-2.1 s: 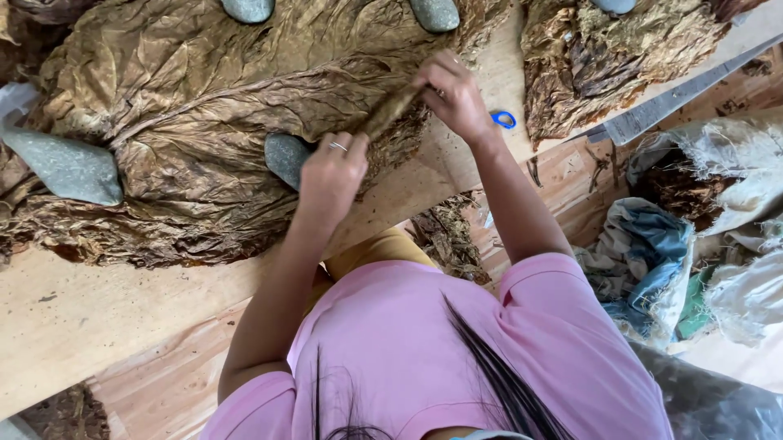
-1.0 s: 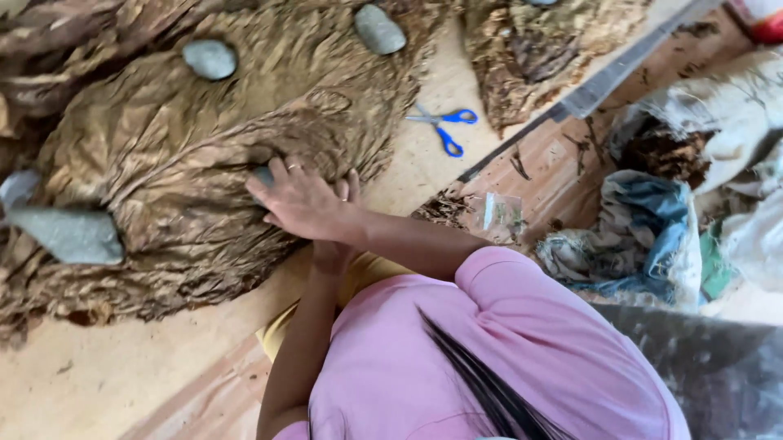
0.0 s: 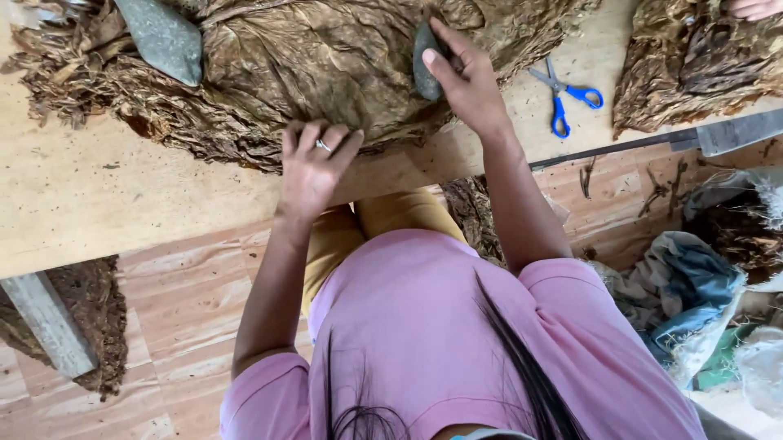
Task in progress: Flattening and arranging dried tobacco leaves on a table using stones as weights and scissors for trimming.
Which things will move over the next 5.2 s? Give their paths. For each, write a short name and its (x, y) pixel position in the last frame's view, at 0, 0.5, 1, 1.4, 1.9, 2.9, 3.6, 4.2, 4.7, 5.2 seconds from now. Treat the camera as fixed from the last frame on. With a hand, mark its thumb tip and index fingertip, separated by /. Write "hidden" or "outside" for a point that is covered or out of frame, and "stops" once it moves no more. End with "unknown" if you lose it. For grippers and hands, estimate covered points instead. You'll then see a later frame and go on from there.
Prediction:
dark gray oval stone: (427, 61) (400, 91) (407, 101) stops
broad olive-brown tobacco leaf: (336, 31) (340, 13) (370, 17) (370, 17) (370, 17) (339, 22) (345, 22) (313, 21) (289, 27) (305, 31)
left hand: (347, 142)/(358, 131) (373, 150)/(365, 126) (348, 131)/(281, 69) outside outside outside outside outside outside outside
right hand: (424, 58)/(432, 22) (374, 114)/(386, 68) (429, 124)/(474, 58) outside outside outside outside outside outside outside

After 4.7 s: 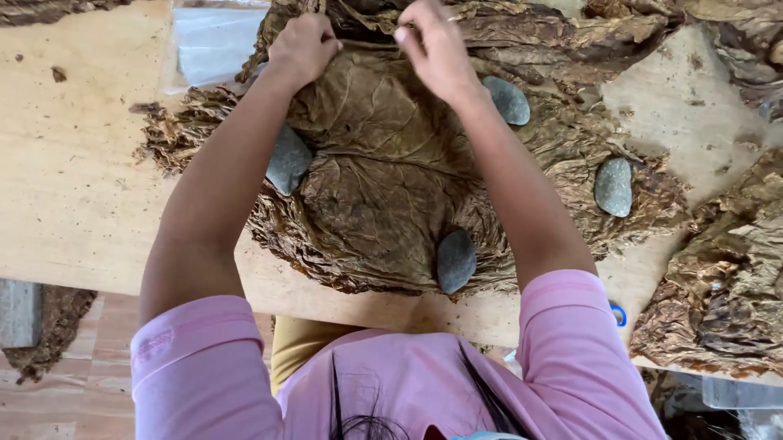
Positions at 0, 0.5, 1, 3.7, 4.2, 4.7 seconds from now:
broad olive-brown tobacco leaf: (385, 159) (395, 162) (448, 175) stops
left hand: (339, 40)/(328, 47) (357, 63)/(364, 37) (413, 121)/(368, 72) unknown
right hand: (401, 36)/(405, 34) (377, 88)/(371, 65) (434, 110)/(428, 85) (544, 196)/(565, 173) stops

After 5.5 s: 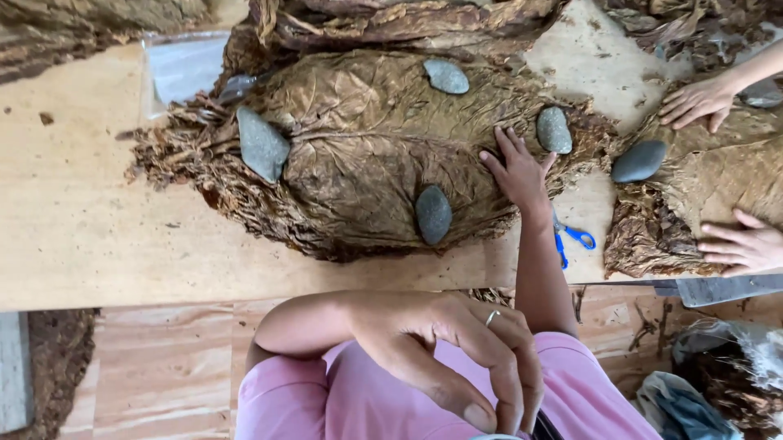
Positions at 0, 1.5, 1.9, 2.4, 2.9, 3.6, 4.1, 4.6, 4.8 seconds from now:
long reddish-brown tobacco leaf: (404, 21) (404, 21) (404, 21) (401, 27) outside (418, 30) (394, 7) (412, 58) (423, 126)
left hand: (481, 427)/(510, 430) (603, 295)/(590, 261) (385, 42)/(395, 49) (319, 27)/(320, 29) outside (432, 2)/outside (361, 48)/outside (305, 43)/(333, 32) (369, 135)/(387, 118)
right hand: (483, 151)/(495, 128) (493, 163)/(505, 138) (487, 168)/(503, 139) (486, 166)/(502, 137) (483, 168)/(501, 142) (424, 43)/outside (450, 23)/(458, 3) (484, 87)/(476, 62) (479, 111)/(482, 56)

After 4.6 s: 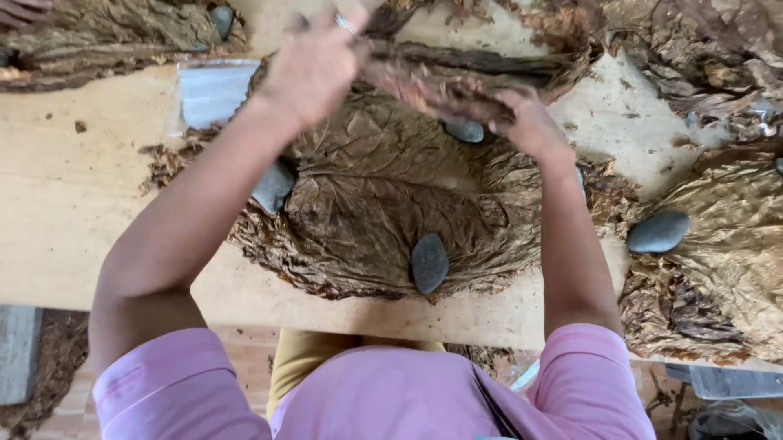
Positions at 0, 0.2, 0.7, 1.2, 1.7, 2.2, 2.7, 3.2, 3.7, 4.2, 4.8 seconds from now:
long reddish-brown tobacco leaf: (428, 92) (431, 161) (423, 197) (423, 228) (468, 260) (471, 264) (476, 258) (512, 267) (520, 284) (525, 286) (529, 271)
left hand: (319, 73)/(347, 65) (371, 164)/(389, 150) (357, 242)/(341, 197) (382, 265)/(376, 242) (423, 301)/(445, 302) (445, 300)/(457, 319) (444, 293)/(460, 282) (445, 318)/(451, 336) (498, 315)/(505, 319) (538, 332)/(544, 329) (552, 331)/(556, 325)
right hand: (494, 129)/(489, 103) (482, 152)/(489, 101) (411, 211)/(417, 196) (420, 284)/(424, 258) (466, 320)/(464, 310) (464, 323)/(461, 316) (477, 285)/(468, 286) (598, 302)/(584, 302) (582, 341)/(563, 338) (606, 378)/(581, 368) (561, 332)/(592, 322)

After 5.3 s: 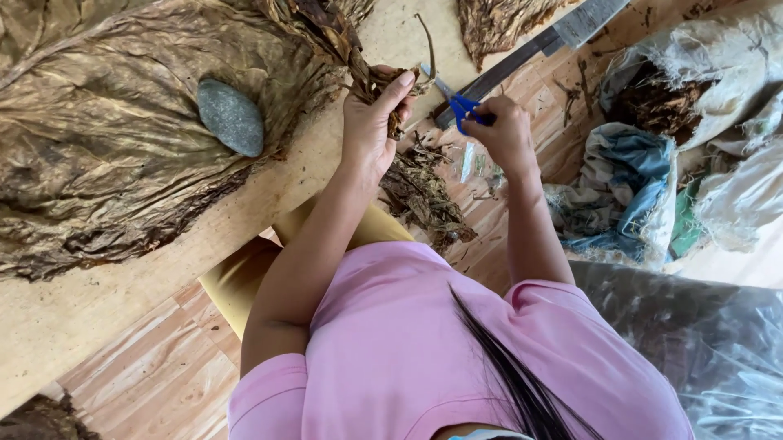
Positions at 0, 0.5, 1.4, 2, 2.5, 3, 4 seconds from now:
blue-handled scissors: (455, 101) (437, 146) (435, 170) (416, 48) (418, 67) (408, 66) (408, 66)
long reddish-brown tobacco leaf: (324, 31) (339, 31) (353, 46) (301, 11) (91, 82) (58, 63) outside
left hand: (408, 82)/(401, 74) (433, 78)/(416, 90) (433, 140)/(422, 122) (317, 145)/(306, 124) outside outside unknown
right hand: (466, 128)/(477, 122) (423, 176)/(426, 150) (426, 196)/(429, 196) (424, 75)/(440, 70) (406, 59)/(403, 36) outside outside

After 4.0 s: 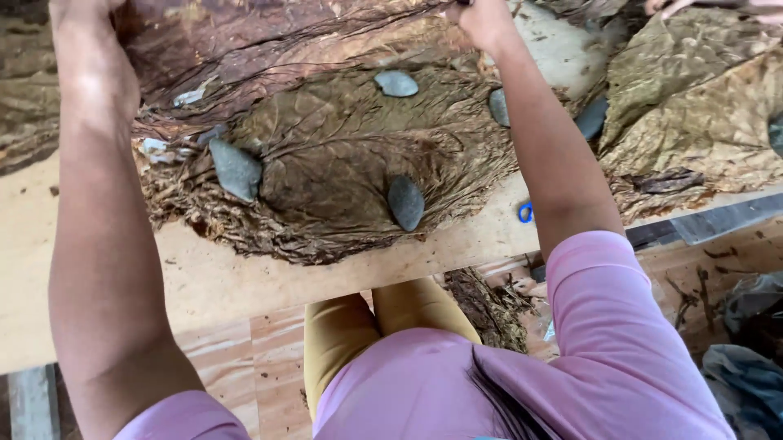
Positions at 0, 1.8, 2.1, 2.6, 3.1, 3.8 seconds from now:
long reddish-brown tobacco leaf: (288, 49) (433, 118) (468, 134) (468, 116) (458, 124) (483, 144)
left hand: (124, 2)/(97, 25) (476, 51)/(464, 16) (492, 84)/(483, 85) (395, 23)/(395, 37) unknown
right hand: (446, 14)/(449, 1) (508, 179)/(496, 167) (549, 90)/(521, 95) (589, 130)/(574, 124) (600, 120)/(599, 102) (572, 125)/(579, 106)

